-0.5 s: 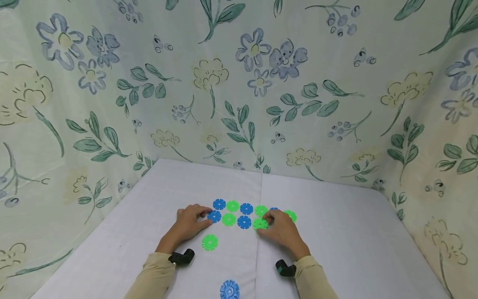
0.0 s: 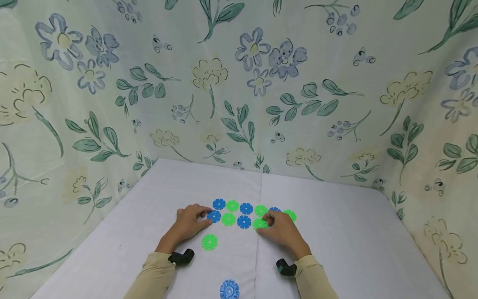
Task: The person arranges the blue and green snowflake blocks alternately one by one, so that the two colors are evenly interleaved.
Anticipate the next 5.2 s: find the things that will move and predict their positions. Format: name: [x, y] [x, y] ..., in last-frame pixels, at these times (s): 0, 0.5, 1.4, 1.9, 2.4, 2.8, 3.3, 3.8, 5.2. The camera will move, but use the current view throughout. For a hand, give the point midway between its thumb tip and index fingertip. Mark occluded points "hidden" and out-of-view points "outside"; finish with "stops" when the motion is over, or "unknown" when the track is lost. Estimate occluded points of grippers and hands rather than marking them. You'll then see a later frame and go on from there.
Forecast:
right hand: [264, 227] [264, 226] [264, 227] [264, 225] [265, 226] [258, 227] [251, 240] [246, 253] [230, 288]

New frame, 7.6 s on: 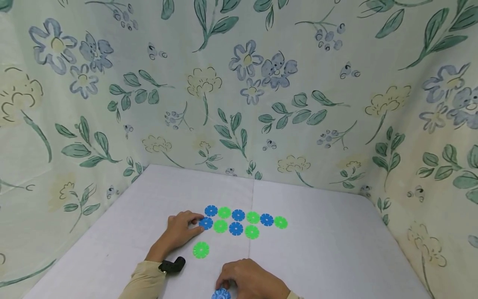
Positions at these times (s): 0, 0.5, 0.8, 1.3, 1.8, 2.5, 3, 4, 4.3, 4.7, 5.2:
blue snowflake block: [221, 295] [221, 295] [221, 294] [222, 292] [226, 283] [244, 252] [254, 241] [262, 236] [264, 235] [267, 232] [269, 230]
right hand: outside outside outside [221, 298] [226, 285] [245, 256] [257, 245] [264, 238] [266, 237] [270, 234] [272, 232]

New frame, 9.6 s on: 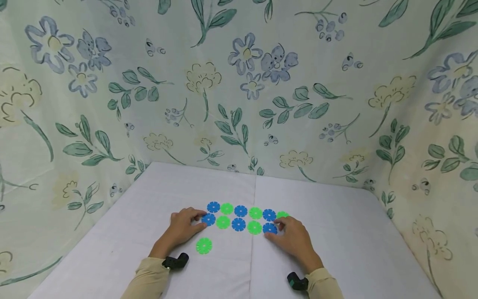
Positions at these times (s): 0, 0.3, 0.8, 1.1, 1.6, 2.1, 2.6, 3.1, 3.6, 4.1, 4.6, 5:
right hand: [273, 230] [271, 228] [258, 222] [252, 222] [235, 222] [219, 227] [212, 233] [209, 237] [207, 243] stops

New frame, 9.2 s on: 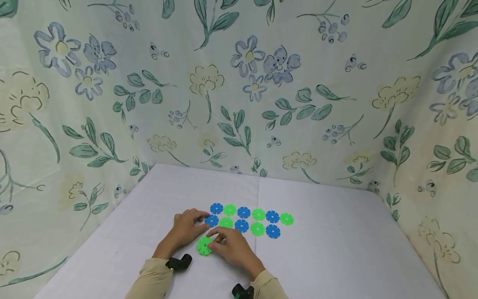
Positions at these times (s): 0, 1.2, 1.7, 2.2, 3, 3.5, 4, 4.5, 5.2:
green snowflake block: [205, 246] [217, 233] [244, 219] [264, 217] [285, 223] [287, 228] [288, 232] [288, 233] hidden
right hand: [210, 243] [224, 230] [250, 218] [272, 216] [294, 223] [295, 228] [297, 232] [298, 233] unknown

